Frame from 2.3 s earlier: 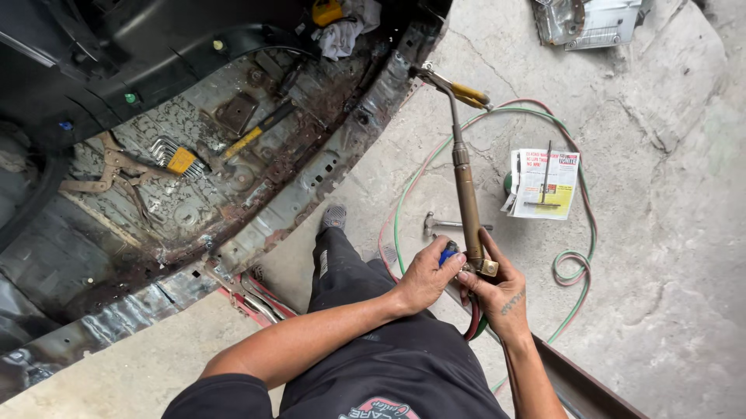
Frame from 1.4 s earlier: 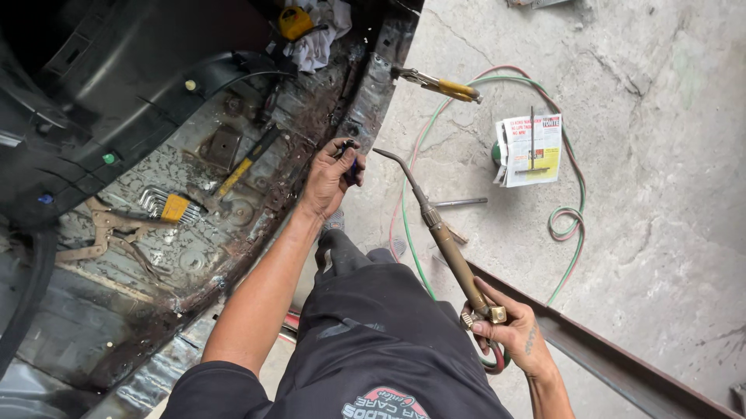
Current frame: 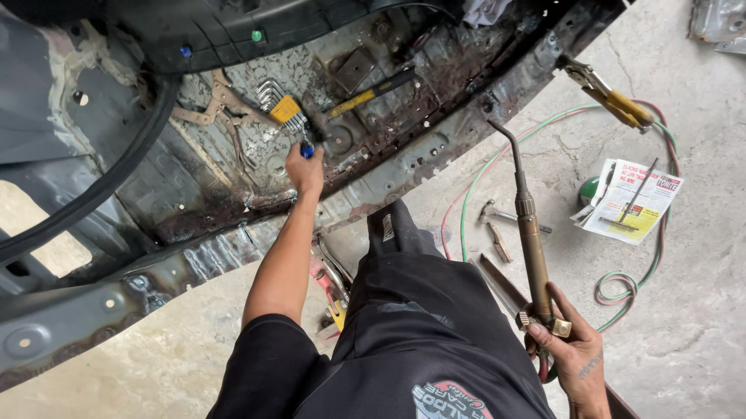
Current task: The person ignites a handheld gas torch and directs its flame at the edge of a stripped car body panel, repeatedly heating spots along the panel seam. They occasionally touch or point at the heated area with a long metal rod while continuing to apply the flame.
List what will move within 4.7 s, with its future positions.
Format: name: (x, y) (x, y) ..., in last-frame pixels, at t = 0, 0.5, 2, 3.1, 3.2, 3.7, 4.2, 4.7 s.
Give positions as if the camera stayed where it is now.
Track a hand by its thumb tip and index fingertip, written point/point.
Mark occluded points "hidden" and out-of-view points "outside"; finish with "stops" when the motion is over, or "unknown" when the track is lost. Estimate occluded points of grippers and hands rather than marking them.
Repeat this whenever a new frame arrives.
brass gas torch with hoses: (530, 244) (465, 168) (437, 111) stops
blue lighter: (307, 149) (314, 126) (517, 244) (548, 281) (547, 280) (547, 288) (542, 288) (532, 293)
left hand: (321, 139)/(306, 139) (313, 122)/(306, 115) (540, 263)/(541, 253) (561, 301)/(574, 274) (559, 301)/(571, 274) (545, 302)/(569, 285) (545, 307)/(570, 283) (545, 313)/(565, 283)
right hand: (531, 326)/(550, 286) (471, 232)/(488, 192) (551, 267)/(545, 253) (568, 311)/(580, 295) (562, 309)/(574, 297) (560, 315)/(588, 298) (557, 311)/(573, 298) (552, 309)/(559, 298)

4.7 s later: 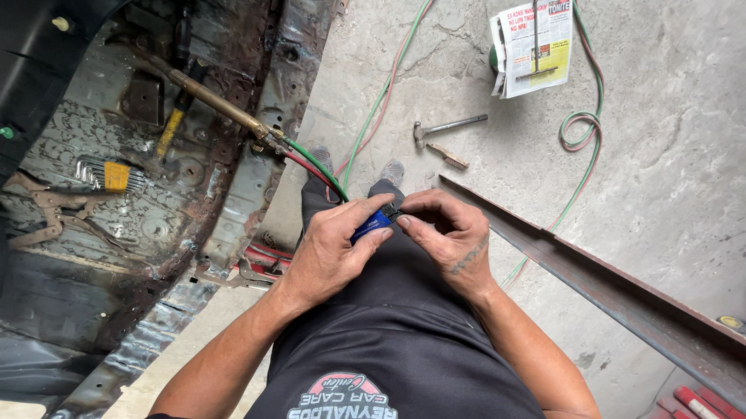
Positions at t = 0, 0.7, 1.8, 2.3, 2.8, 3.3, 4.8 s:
brass gas torch with hoses: (217, 102) (217, 102) (217, 102) (217, 102) (217, 102) (217, 102) (380, 101)
blue lighter: (373, 222) (368, 215) (371, 207) (368, 208) (363, 206) (329, 204) hidden
left hand: (388, 235)/(390, 196) (386, 225)/(385, 197) (387, 221)/(394, 193) (388, 219)/(392, 193) (388, 213)/(386, 211) (337, 208)/(348, 220) (347, 184)/(356, 195)
right hand: (404, 224)/(405, 210) (402, 217)/(401, 203) (395, 211)/(400, 195) (397, 212)/(397, 197) (415, 215)/(396, 198) (386, 196)/(372, 182) (413, 193)/(425, 128)

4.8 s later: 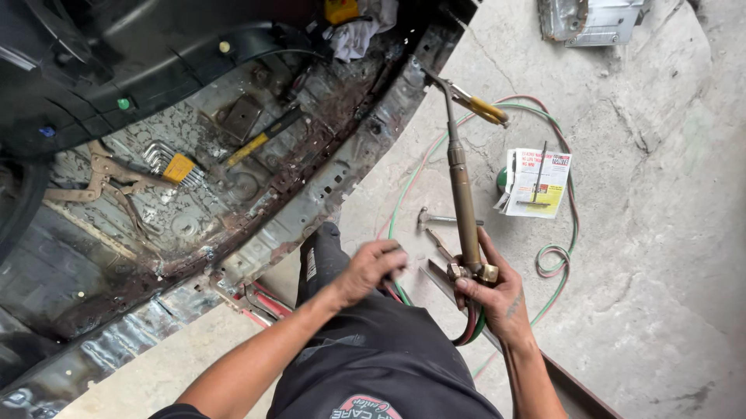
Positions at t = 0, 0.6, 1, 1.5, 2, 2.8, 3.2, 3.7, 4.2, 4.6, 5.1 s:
brass gas torch with hoses: (463, 204) (498, 287) (495, 333) (503, 317) (533, 320) (527, 319) (520, 314) (496, 290) (444, 240) (432, 223) (418, 223)
blue lighter: hidden (426, 256) (406, 250) (431, 283) hidden hidden hidden hidden hidden (342, 239) (356, 244)
left hand: (404, 255)/(404, 266) (421, 232)/(431, 244) (397, 236)/(411, 245) (431, 268)/(434, 278) (487, 322)/(490, 317) (527, 331)/(521, 330) (508, 320)/(508, 315) outside outside (356, 250)/(348, 250) (318, 235)/(308, 239)
right hand: (458, 282)/(478, 231) (503, 361)/(510, 305) (503, 385)/(502, 328) (507, 378)/(511, 324) (534, 378)/(520, 349) (523, 373)/(523, 330) (522, 371)/(520, 327) (503, 325)/(496, 296) (455, 269)/(445, 250) (449, 254)/(437, 236) (436, 250)/(421, 234)

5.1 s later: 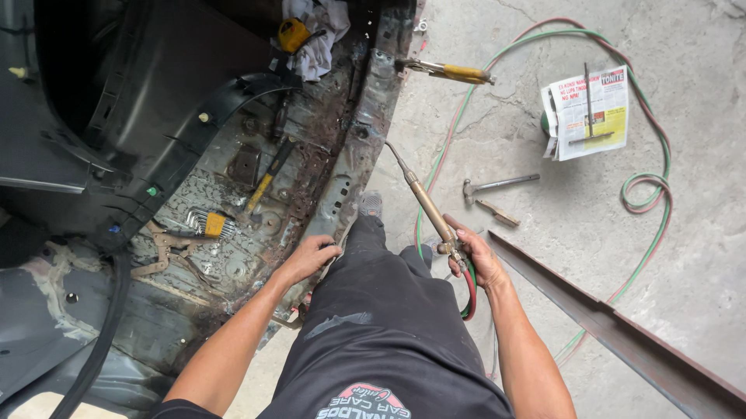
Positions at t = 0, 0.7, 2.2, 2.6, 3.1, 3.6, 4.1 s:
brass gas torch with hoses: (430, 209) (432, 218) (420, 200) (397, 192) (418, 204) (398, 199) (413, 203)
blue lighter: (373, 248) (393, 249) (417, 226) (389, 215) (412, 232) (377, 235) (369, 233)
left hand: (341, 248)/(335, 253) (406, 229)/(413, 236) (420, 196)/(435, 198) (395, 188)/(410, 191) (425, 204)/(437, 207) (383, 211)/(395, 215) (378, 205)/(388, 209)
right hand: (459, 230)/(444, 216) (442, 258)/(444, 234) (430, 250)/(431, 214) (405, 241)/(406, 202) (420, 253)/(428, 216) (404, 246)/(410, 207) (428, 262)/(426, 219)

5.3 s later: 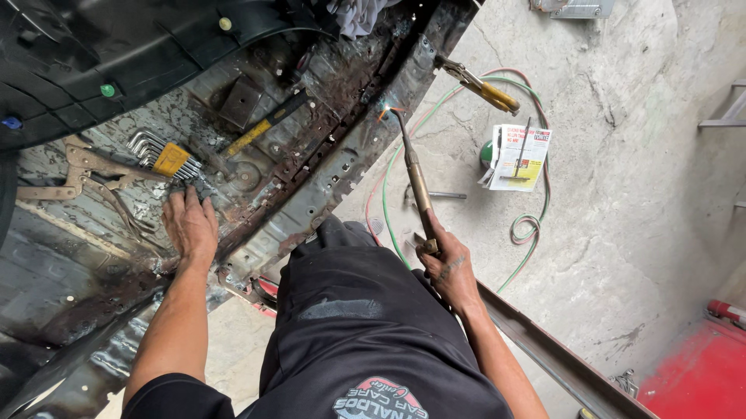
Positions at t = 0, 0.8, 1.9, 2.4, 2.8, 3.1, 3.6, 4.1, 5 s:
brass gas torch with hoses: (420, 192) (428, 199) (417, 182) (409, 168) (409, 158) (409, 159) (409, 161) (406, 165) (411, 176)
left hand: (211, 186)/(192, 171) (317, 185)/(320, 181) (418, 190)/(424, 202) (413, 176)/(423, 192) (413, 162)/(426, 181) (413, 163)/(426, 181) (414, 166)/(427, 184) (413, 173)/(425, 190) (415, 184)/(424, 201)
right hand: (424, 254)/(430, 210) (429, 260)/(437, 219) (417, 234)/(426, 202) (415, 229)/(413, 184) (410, 211)/(413, 168) (409, 209)/(413, 167) (412, 212)/(416, 172) (412, 219)/(413, 178) (416, 231)/(416, 188)

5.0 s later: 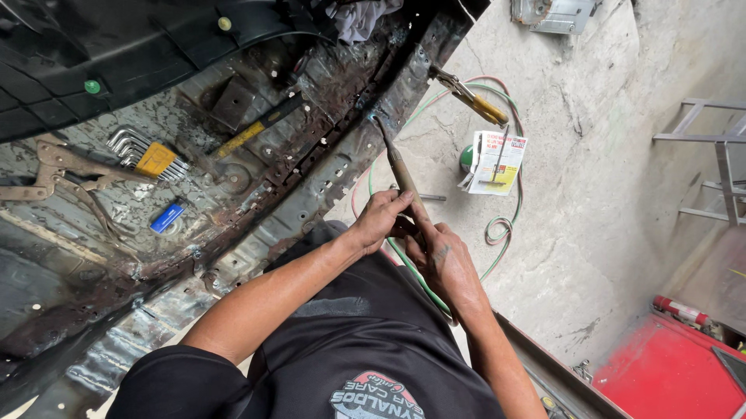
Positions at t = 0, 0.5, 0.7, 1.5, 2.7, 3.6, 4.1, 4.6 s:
left hand: (408, 192)/(415, 209) (404, 189)/(413, 206) (405, 188)/(413, 205) (405, 191)/(413, 207) (412, 192)/(420, 208) (412, 194)/(417, 211) (412, 197)/(418, 214) (422, 204)/(429, 222)
right hand: (411, 240)/(412, 198) (404, 236)/(409, 196) (405, 236)/(409, 194) (413, 247)/(408, 199) (416, 252)/(417, 203) (415, 253)/(416, 201) (414, 257)/(417, 206) (420, 261)/(424, 212)

